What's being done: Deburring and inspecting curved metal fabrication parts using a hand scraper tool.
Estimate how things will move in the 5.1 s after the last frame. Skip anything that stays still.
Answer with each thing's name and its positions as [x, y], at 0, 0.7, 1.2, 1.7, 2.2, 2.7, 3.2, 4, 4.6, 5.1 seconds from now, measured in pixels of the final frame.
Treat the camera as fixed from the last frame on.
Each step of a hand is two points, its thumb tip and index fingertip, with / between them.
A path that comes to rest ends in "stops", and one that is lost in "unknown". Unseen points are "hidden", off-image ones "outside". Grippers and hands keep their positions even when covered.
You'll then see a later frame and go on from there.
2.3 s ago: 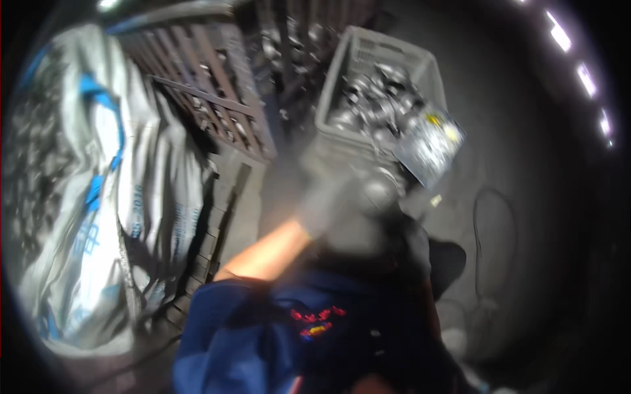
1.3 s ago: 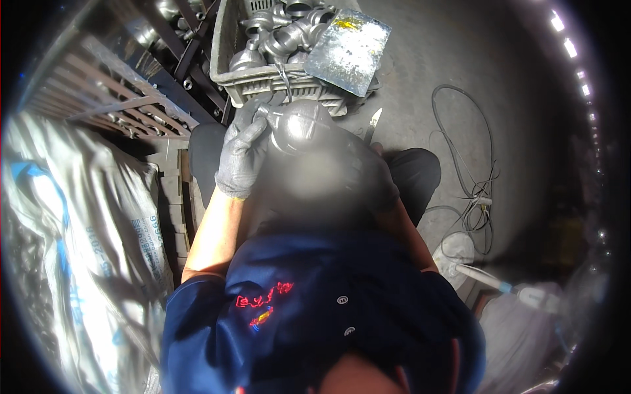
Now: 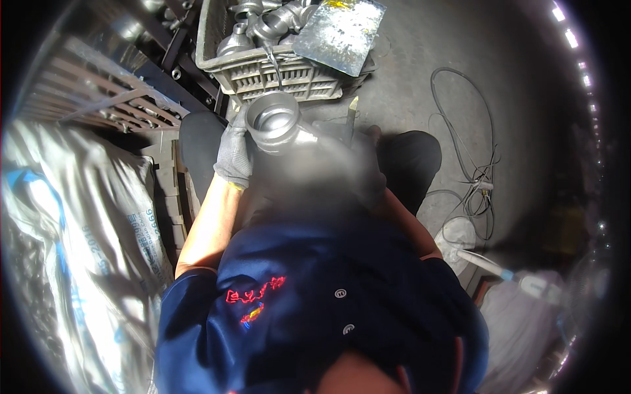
curved silver metal casting: [284, 130] [304, 137] [282, 125] [269, 120] [270, 122] [270, 120] [274, 129] [292, 134] [309, 146] [307, 139]
hand scraper blade: [351, 117] [336, 113] [317, 139] [298, 134] [302, 132] [301, 133] [323, 133] [331, 120] [357, 112] [380, 103]
left hand: [246, 109]/[260, 102] [280, 146]/[283, 129] [283, 144]/[286, 125] [277, 140]/[273, 140] [275, 141]/[271, 145] [276, 139]/[274, 138] [264, 128]/[274, 119] [283, 150]/[290, 144] [299, 168]/[300, 127] [267, 140]/[278, 131]
right hand: [324, 141]/[317, 129] [324, 132]/[318, 118] [348, 158]/[330, 129] [328, 150]/[308, 134] [335, 155]/[310, 133] [329, 151]/[311, 134] [343, 156]/[328, 140] [315, 149]/[313, 110] [325, 136]/[325, 116] [339, 124]/[338, 114]

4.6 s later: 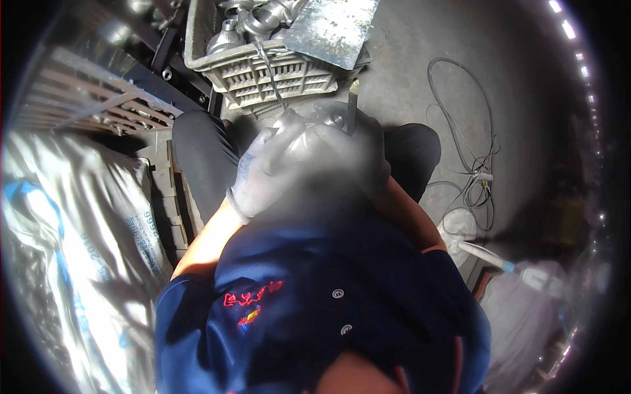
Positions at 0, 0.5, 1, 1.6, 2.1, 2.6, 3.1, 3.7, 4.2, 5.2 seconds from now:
curved silver metal casting: [304, 143] [301, 135] [290, 140] [282, 140] [282, 150] hidden hidden hidden hidden hidden
curved silver metal casting: [226, 41] [226, 41] [226, 41] [226, 41] [226, 41] [226, 41] [226, 41] [230, 39] [217, 11] [272, 125]
hand scraper blade: [352, 106] [376, 96] [354, 110] [348, 110] [347, 111] [322, 142] [306, 138] [303, 142] [315, 134] [335, 109]
left hand: [294, 166]/[294, 123] [260, 138]/[272, 127] [238, 129]/[250, 120] [239, 125]/[251, 123] [244, 127]/[253, 123] unknown
right hand: [319, 132]/[319, 112] [334, 119]/[333, 109] [330, 129]/[322, 124] [330, 128]/[314, 131] [335, 125]/[328, 139] [328, 160]/[315, 152] [311, 155]/[300, 149] [312, 161]/[300, 152] [319, 155]/[308, 145] [306, 142]/[310, 120]

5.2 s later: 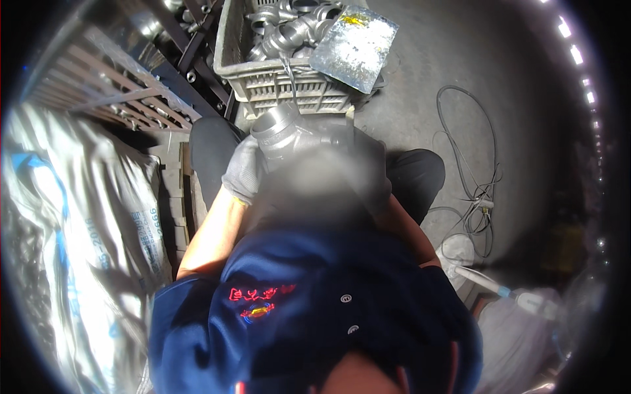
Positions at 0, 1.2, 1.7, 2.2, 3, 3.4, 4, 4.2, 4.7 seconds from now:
curved silver metal casting: [290, 138] [290, 134] [271, 149] [274, 153] [279, 152] [274, 153] [284, 161] stops
hand scraper blade: [350, 128] [351, 125] [330, 125] [303, 125] [303, 124] [299, 124] [308, 111] [302, 112] [293, 112]
left hand: [265, 132]/[281, 124] [244, 119]/[248, 102] [222, 128]/[258, 119] [230, 128]/[256, 121] [236, 130]/[261, 121] [231, 131]/[255, 123] [244, 137]/[267, 130] stops
right hand: [321, 157]/[326, 136] [329, 164]/[321, 140] [332, 147]/[323, 120] [338, 134]/[318, 117] [320, 150]/[329, 130] [340, 135]/[337, 130] [300, 134]/[295, 125] [293, 138]/[297, 127] [298, 140]/[302, 118]

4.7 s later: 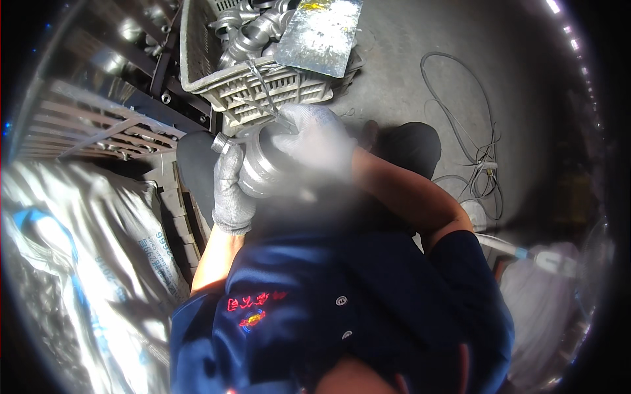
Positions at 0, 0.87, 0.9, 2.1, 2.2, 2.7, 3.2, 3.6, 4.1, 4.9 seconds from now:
curved silver metal casting: [270, 164] [275, 165] [277, 165] [256, 148] [256, 149] [260, 153] [261, 155] [263, 156] [263, 157] [271, 157]
hand scraper blade: [270, 112] [284, 110] [285, 110] [320, 132] [315, 130] [280, 122] stops
left hand: [227, 147]/[250, 133] [234, 143]/[260, 135] [235, 143]/[260, 135] [210, 136]/[235, 125] [209, 137]/[235, 125] [212, 137]/[237, 126] [213, 140]/[235, 128] [215, 142]/[239, 128] [209, 143]/[238, 132] [225, 141]/[246, 129]
right hand: [280, 140]/[281, 116] [279, 141]/[273, 127] [279, 141]/[274, 127] [304, 169]/[287, 156] [307, 158]/[292, 143] [311, 139]/[299, 112] [303, 159]/[303, 117] [306, 174]/[312, 125] [309, 125]/[303, 119] [308, 113]/[303, 103]

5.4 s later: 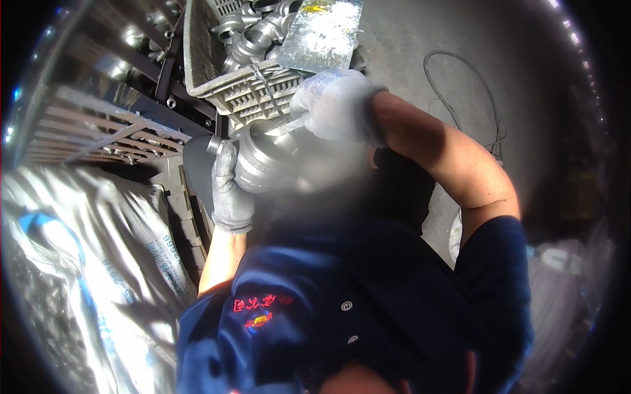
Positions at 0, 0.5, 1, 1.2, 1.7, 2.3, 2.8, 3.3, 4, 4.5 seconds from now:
curved silver metal casting: [270, 159] [264, 158] [264, 160] [265, 160] [270, 161] [275, 165] [279, 166] [278, 165] [267, 143] [277, 142]
hand scraper blade: [288, 127] [277, 126] [277, 128] [280, 128] [281, 95] [278, 118] [277, 118] [286, 118] [326, 128] [343, 124]
left hand: [221, 146]/[246, 134] [218, 143]/[236, 132] [220, 143]/[236, 134] [221, 144]/[236, 135] [221, 147]/[243, 135] [230, 150]/[254, 136] [236, 150]/[260, 136] [235, 148]/[261, 135] [217, 136]/[230, 120] [236, 133]/[242, 125]
right hand: [305, 127]/[304, 115] [319, 119]/[307, 116] [305, 120]/[294, 114] [307, 122]/[302, 117] [297, 118]/[285, 94] [274, 142]/[272, 128] [287, 139]/[283, 129] [284, 142]/[276, 130] [311, 166]/[295, 163] [328, 147]/[309, 144]

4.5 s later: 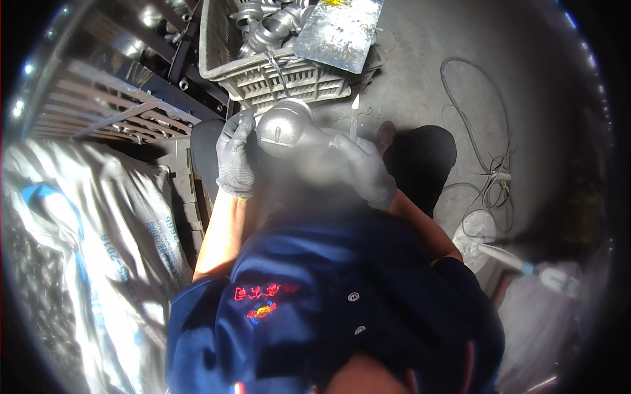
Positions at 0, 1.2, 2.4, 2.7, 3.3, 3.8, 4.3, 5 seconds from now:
curved silver metal casting: [286, 131] [274, 142] [270, 146] [279, 149] [285, 157] [258, 139] [59, 40] hidden
hand scraper blade: [354, 118] [313, 127] [298, 152] [303, 110] [317, 132] [330, 134] [323, 149] [316, 166]
left hand: [246, 119]/[253, 111] [238, 121]/[241, 120] [235, 122]/[238, 121] [247, 124]/[248, 123] [256, 128]/[258, 128] [227, 112]/[224, 110] unknown
right hand: [336, 141]/[318, 135] [331, 155]/[325, 129] [333, 163]/[321, 146] [315, 151]/[315, 118] [307, 149]/[301, 138] [331, 154]/[322, 162] [325, 177]/[324, 183] [320, 179]/[325, 186]

